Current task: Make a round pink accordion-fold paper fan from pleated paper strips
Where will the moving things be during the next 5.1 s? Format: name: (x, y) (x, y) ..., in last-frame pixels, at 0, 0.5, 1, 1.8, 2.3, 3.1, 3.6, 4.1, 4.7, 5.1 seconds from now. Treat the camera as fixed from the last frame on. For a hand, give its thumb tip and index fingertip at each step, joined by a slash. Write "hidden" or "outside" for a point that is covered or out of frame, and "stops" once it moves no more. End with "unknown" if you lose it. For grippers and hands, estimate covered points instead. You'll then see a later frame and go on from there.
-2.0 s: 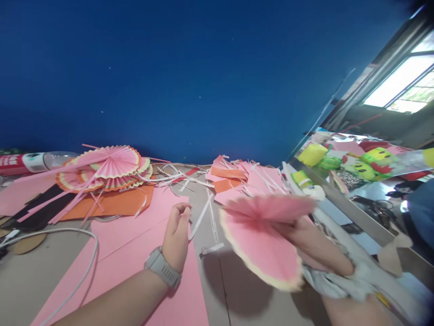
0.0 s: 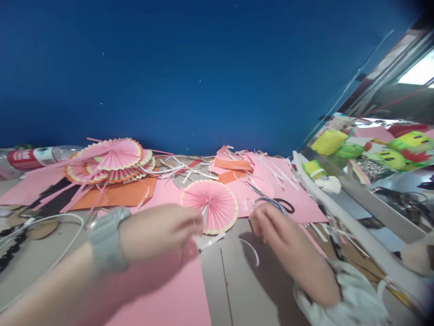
long pink paper strip: hidden hidden hidden hidden hidden hidden hidden (260, 210) (253, 248) (225, 227)
wide pink paper offcut: (131, 217) (131, 217) (131, 217) (131, 217) (131, 217) (131, 217) (149, 203) (146, 208) (141, 213) (141, 213)
right hand: (254, 217)/(243, 215) (223, 244)/(212, 243) (226, 250)/(227, 246) (232, 255)/(230, 261) unknown

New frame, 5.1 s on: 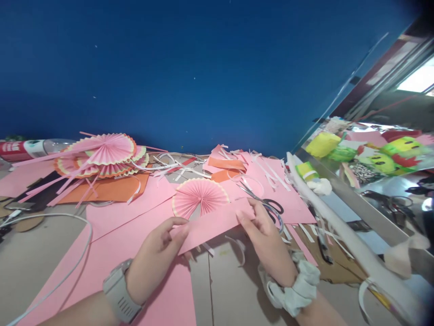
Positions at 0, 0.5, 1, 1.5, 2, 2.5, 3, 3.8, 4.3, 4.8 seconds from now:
long pink paper strip: (212, 225) (210, 221) (209, 273) (205, 278) (196, 274) (196, 276) (196, 283) stops
left hand: (191, 227)/(193, 229) (176, 218)/(181, 217) (194, 253)/(210, 259) (202, 261)/(209, 296) (208, 260)/(209, 258) (210, 251)/(212, 268) (212, 253)/(211, 272) (212, 253)/(214, 268) (212, 249)/(214, 267) (211, 252)/(216, 274)
right hand: (236, 213)/(237, 211) (243, 213)/(240, 215) (231, 247)/(234, 263) (213, 273)/(205, 263) (199, 243)/(199, 251) (204, 233)/(208, 247) (203, 240)/(211, 253) stops

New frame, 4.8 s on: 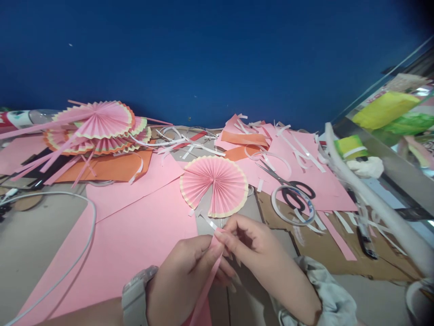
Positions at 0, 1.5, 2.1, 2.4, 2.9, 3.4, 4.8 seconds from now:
long pink paper strip: (208, 281) (206, 277) (205, 273) (200, 284) (214, 252) (218, 244) (253, 226)
left hand: (227, 243)/(233, 267) (231, 246)/(230, 267) (228, 245)/(227, 266) (227, 246)/(228, 280) (227, 251)/(225, 266) (227, 242)/(226, 265) (220, 255)/(212, 272)
right hand: (219, 231)/(229, 248) (226, 222)/(234, 239) (223, 223)/(230, 241) (224, 222)/(235, 242) (229, 220)/(241, 240) (233, 216)/(241, 235) unknown

